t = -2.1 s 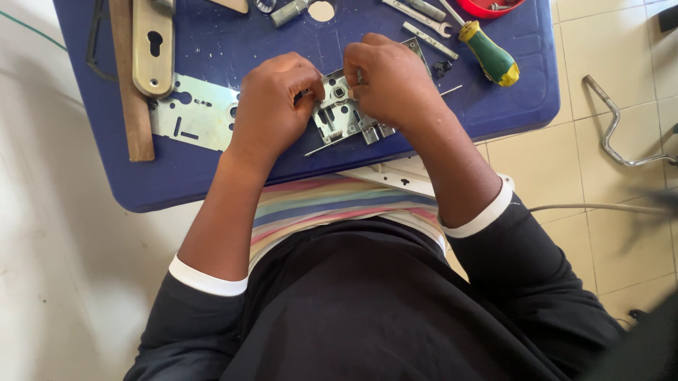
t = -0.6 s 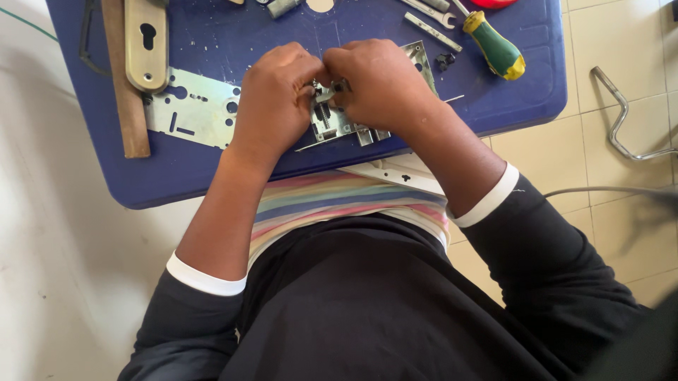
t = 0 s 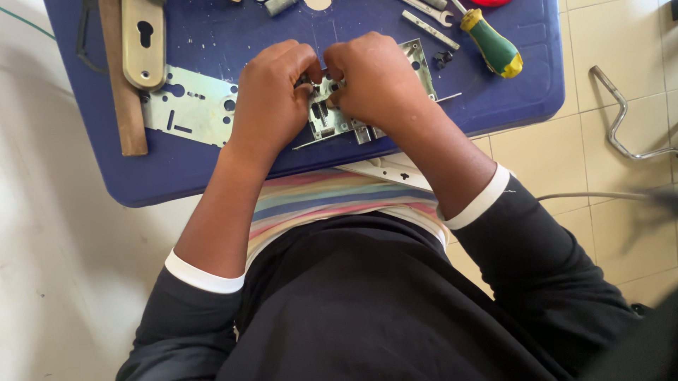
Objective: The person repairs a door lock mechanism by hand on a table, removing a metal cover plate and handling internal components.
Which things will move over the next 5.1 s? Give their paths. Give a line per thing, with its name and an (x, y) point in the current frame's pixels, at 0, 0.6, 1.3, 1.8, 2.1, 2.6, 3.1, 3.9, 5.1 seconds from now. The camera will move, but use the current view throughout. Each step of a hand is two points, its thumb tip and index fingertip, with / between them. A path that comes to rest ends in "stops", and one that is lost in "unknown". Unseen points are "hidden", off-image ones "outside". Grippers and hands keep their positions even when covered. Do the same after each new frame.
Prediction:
small metal lever with ring end: (324, 90) (324, 91) (325, 90) (325, 91) (326, 91) (328, 92) (331, 91) (344, 88) (372, 82)
metal spindle hub with square hole: (334, 87) (335, 87) (335, 86) (336, 87) (337, 87) (338, 88) (337, 89) (339, 89) (422, 98)
left hand: (307, 87)/(308, 77) (308, 88)/(308, 75) (313, 92)/(308, 77) (311, 97)/(309, 84) (312, 93)/(312, 83) (315, 96)/(310, 82) (339, 158)/(329, 51) (341, 155)/(328, 59) (349, 154)/(332, 63)
right hand: (335, 100)/(337, 75) (331, 105)/(336, 82) (332, 102)/(338, 79) (333, 102)/(341, 78) (334, 103)/(342, 79) (334, 103)/(344, 80) (334, 100)/(341, 76) (354, 103)/(350, 68) (387, 97)/(385, 55)

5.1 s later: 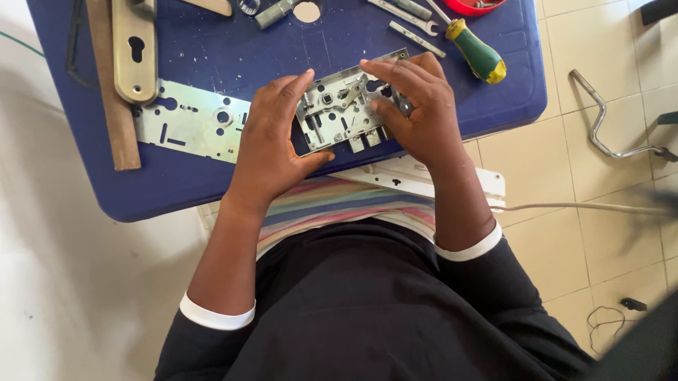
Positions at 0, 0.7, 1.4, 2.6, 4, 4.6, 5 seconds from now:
small metal lever with ring end: (354, 90) (350, 85) (348, 78) (357, 86) (379, 49) (377, 49) (374, 50)
metal spindle hub with square hole: (404, 105) hidden hidden hidden (311, 74) (312, 81) (311, 84)
left hand: (334, 162)/(313, 74) (334, 164)/(323, 91) (334, 164)/(316, 80) (347, 99)/(347, 47) (331, 74)/(310, 74) (324, 90)/(321, 85) (327, 85)/(321, 87)
right hand: (369, 105)/(365, 64) (362, 103)/(363, 82) (365, 85)/(358, 67) (366, 92)/(357, 76) (384, 59)/(388, 41) (381, 60)/(385, 43) (379, 58)/(380, 42)

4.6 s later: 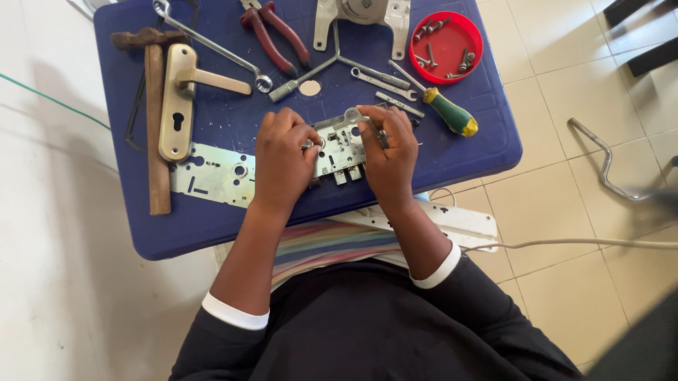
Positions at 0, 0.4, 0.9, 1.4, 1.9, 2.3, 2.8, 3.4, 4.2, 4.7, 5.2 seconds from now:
small metal lever with ring end: (356, 116) (353, 117) (347, 119) (327, 130) (321, 139) (321, 141) stops
left hand: (318, 149)/(315, 145) (321, 145)/(315, 146) (322, 150)/(318, 130) (320, 143)/(317, 126) (310, 146)/(307, 143) (312, 149)/(307, 141) (301, 148)/(300, 140) (298, 146)/(297, 135) (295, 141)/(294, 137) (298, 141)/(304, 135) (297, 140)/(302, 133)
right hand: (360, 124)/(361, 112) (358, 123)/(358, 111) (353, 125)/(354, 110) (338, 140)/(337, 123) (334, 152)/(331, 135) (333, 150)/(331, 139) (332, 154)/(332, 139) (330, 147)/(333, 136) (330, 150)/(331, 135) (324, 145)/(324, 134) (324, 153)/(320, 134)

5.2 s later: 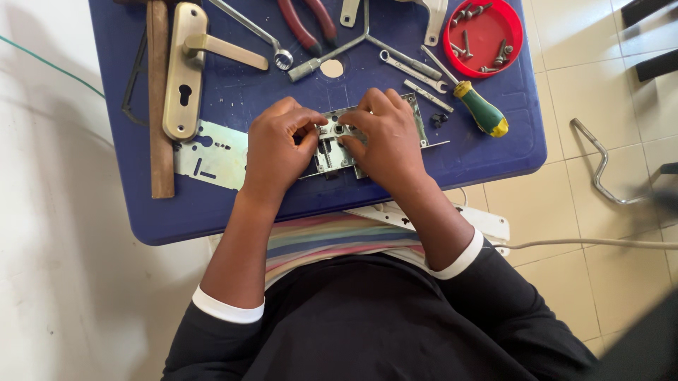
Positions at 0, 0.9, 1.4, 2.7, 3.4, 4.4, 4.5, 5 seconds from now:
small metal lever with ring end: (338, 131) (358, 135) (356, 131) (353, 129) (339, 123) (345, 126) (349, 129) (362, 127)
left hand: (317, 127)/(324, 120) (314, 137)/(333, 131) (321, 136)/(330, 131) (319, 135)/(333, 133) (318, 129)/(330, 132) (320, 133)/(336, 131) (322, 135)/(337, 132) (315, 118)/(326, 98)
right hand: (344, 143)/(343, 122) (390, 135)/(384, 125) (384, 112)/(377, 109) (370, 123)/(375, 109) (352, 128)/(340, 118) (357, 134)/(346, 120) (363, 134)/(355, 113) (440, 104)/(444, 85)

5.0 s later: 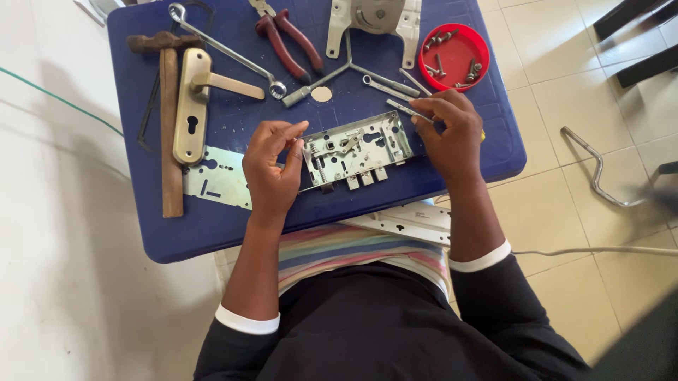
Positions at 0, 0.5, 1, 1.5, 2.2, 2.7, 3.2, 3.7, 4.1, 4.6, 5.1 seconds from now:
flat metal lock cover plate: (222, 178) (222, 178) (222, 178) (222, 178) (236, 181) (238, 180) (236, 183) (246, 199) (246, 196) (277, 174) (361, 125)
left hand: (300, 140)/(307, 122) (305, 141)/(309, 127) (301, 139)/(306, 128) (289, 138)/(300, 122) (255, 180)/(251, 175) (263, 176)/(256, 180) (288, 215)/(265, 187) (283, 241)/(284, 211) (269, 218)/(269, 201) (240, 196)/(230, 176) (322, 150)/(313, 130)
right hand: (414, 119)/(414, 102) (415, 118)/(411, 104) (422, 111)/(416, 104) (421, 116)/(416, 108) (456, 118)/(453, 107) (463, 116)/(458, 107) (461, 118)/(455, 112) (460, 120)/(456, 116) (455, 121)/(451, 117) (444, 129)/(439, 124) (435, 142)/(430, 117)

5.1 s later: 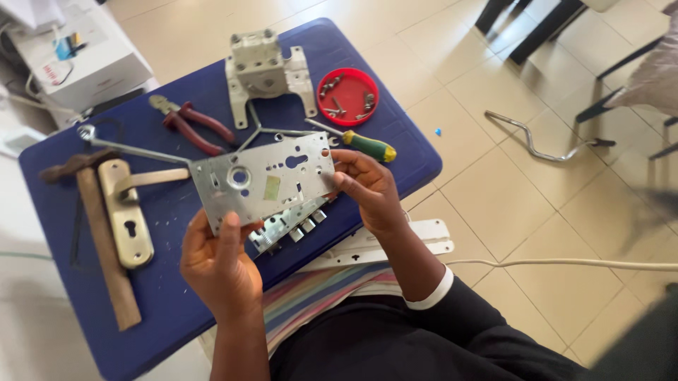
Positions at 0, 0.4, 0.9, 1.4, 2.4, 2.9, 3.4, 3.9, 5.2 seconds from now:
flat metal lock cover plate: (265, 182) (282, 183) (277, 193) (265, 189) (268, 193) (270, 201) (271, 203) (273, 197) (269, 192)
left hand: (230, 215)/(220, 201) (250, 223)/(253, 219) (245, 229)/(220, 198) (232, 230)/(198, 197) (225, 227)/(204, 202) (219, 227)/(206, 210) (222, 229)/(207, 214) (227, 229)/(210, 207) (244, 244)/(210, 207)
right hand: (337, 175)/(328, 155) (340, 167)/(336, 144) (333, 171)/(328, 147) (327, 170)/(321, 143) (313, 185)/(316, 146) (319, 184)/(319, 151) (318, 185)/(318, 151) (320, 183)/(319, 147) (338, 201)/(321, 148)

